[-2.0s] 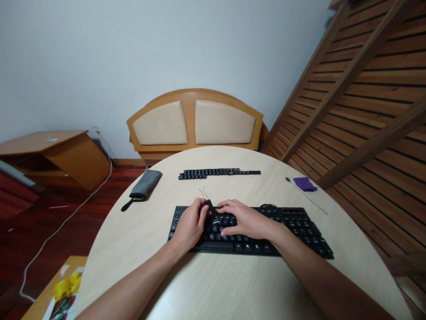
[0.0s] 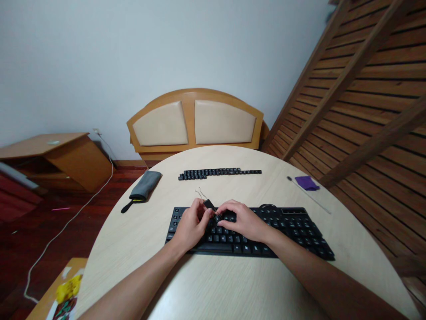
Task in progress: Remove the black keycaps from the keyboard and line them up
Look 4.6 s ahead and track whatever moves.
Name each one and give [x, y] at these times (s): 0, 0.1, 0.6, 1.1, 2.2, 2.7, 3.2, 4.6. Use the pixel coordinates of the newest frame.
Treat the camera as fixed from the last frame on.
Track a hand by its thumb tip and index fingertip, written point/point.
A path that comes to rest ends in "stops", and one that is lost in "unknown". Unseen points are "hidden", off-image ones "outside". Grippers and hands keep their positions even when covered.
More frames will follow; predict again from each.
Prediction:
black keycap: [217, 219] [216, 219] [217, 219] [220, 205] [209, 176] stops
right hand: [219, 224]/[216, 215] [219, 223]/[217, 213] [217, 222]/[216, 220] [222, 205]/[219, 202] [212, 178]/[208, 175] [211, 178]/[208, 175] [213, 182]/[210, 175] [227, 228]/[223, 221]

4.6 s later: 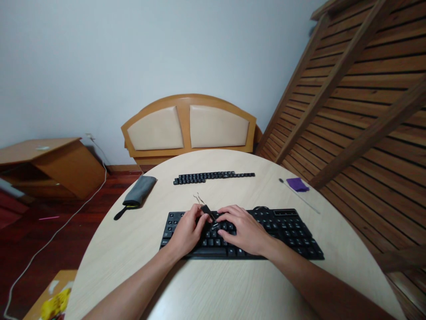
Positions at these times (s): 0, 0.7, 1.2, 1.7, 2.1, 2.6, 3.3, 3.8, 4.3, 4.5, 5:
left hand: [208, 215]/[209, 214] [211, 218]/[213, 224] [211, 219]/[211, 227] [210, 218]/[208, 225] [210, 214]/[208, 221] [210, 215]/[211, 221] [210, 218]/[207, 220] [211, 219]/[208, 222] [211, 218]/[206, 222] [211, 219]/[206, 223] [211, 216]/[207, 220]

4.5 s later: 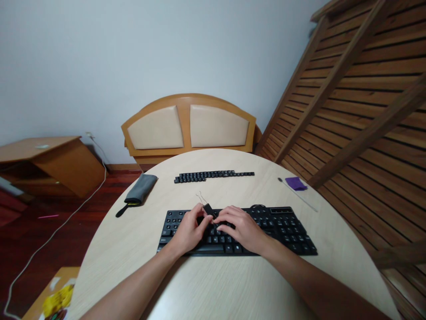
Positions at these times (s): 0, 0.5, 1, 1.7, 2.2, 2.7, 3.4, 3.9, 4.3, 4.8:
black keycap: hidden [214, 220] [216, 219] [223, 208] [213, 180] [209, 178] stops
right hand: [218, 227]/[215, 223] [219, 224]/[213, 222] [220, 221]/[215, 216] [223, 211]/[220, 207] [212, 184]/[212, 181] [211, 180]/[209, 178] [210, 180]/[208, 177] unknown

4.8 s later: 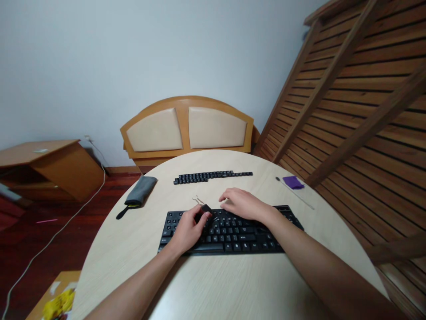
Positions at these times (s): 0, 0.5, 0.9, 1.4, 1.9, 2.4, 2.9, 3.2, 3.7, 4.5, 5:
black keycap puller with wire ends: [206, 209] [208, 210] [212, 211] [211, 208] [214, 210] [219, 215] [219, 216] [218, 212] [213, 208] [213, 206] [214, 205]
left hand: [210, 212]/[211, 216] [212, 215]/[214, 219] [216, 216]/[214, 223] [213, 211]/[215, 219] [215, 213]/[215, 221] [219, 219]/[222, 223] [219, 220]/[223, 223] [218, 216]/[218, 224] [216, 212]/[216, 220] stops
right hand: [222, 205]/[220, 202] [225, 231]/[219, 213] [225, 232]/[222, 220] [225, 231]/[220, 220] [226, 225]/[221, 222] [226, 225]/[223, 225] [225, 226]/[223, 225] [224, 225]/[222, 223] [223, 224]/[221, 222] [224, 224]/[223, 219] [224, 226]/[219, 222]

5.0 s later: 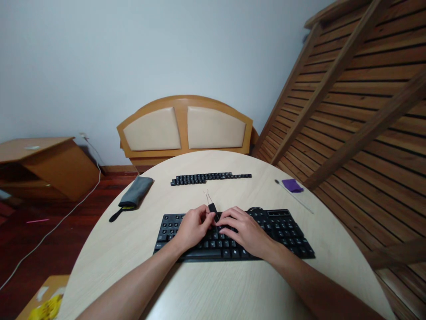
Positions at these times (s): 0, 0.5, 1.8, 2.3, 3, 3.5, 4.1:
black keycap: [218, 227] [225, 208] [209, 180] stops
right hand: [222, 231]/[216, 227] [226, 210]/[224, 206] [210, 182]/[208, 180] [209, 182]/[207, 179] [209, 183]/[207, 180] [214, 187]/[209, 177] [231, 224]/[227, 221]

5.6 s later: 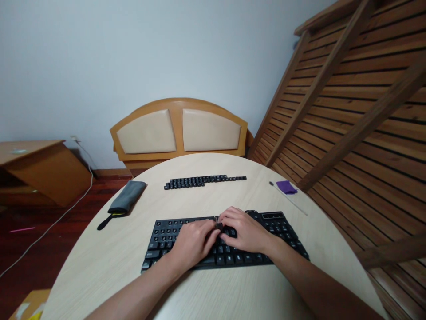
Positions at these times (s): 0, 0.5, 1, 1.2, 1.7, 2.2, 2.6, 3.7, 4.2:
black keycap puller with wire ends: [218, 226] [215, 219] [215, 218] [214, 217] [211, 215] stops
black keycap: hidden hidden hidden hidden hidden [219, 231] [218, 230] [214, 177] [209, 183]
left hand: [217, 231]/[216, 235] [215, 224]/[213, 233] [214, 223]/[214, 232] [215, 222]/[214, 232] [213, 219]/[213, 230] [215, 221]/[213, 227] stops
right hand: [222, 235]/[221, 233] [224, 236]/[220, 232] [223, 235]/[220, 232] [223, 235]/[220, 232] [221, 234]/[219, 230] [225, 235]/[220, 226] [221, 232]/[215, 228] [213, 180]/[211, 177] [210, 185]/[207, 182]

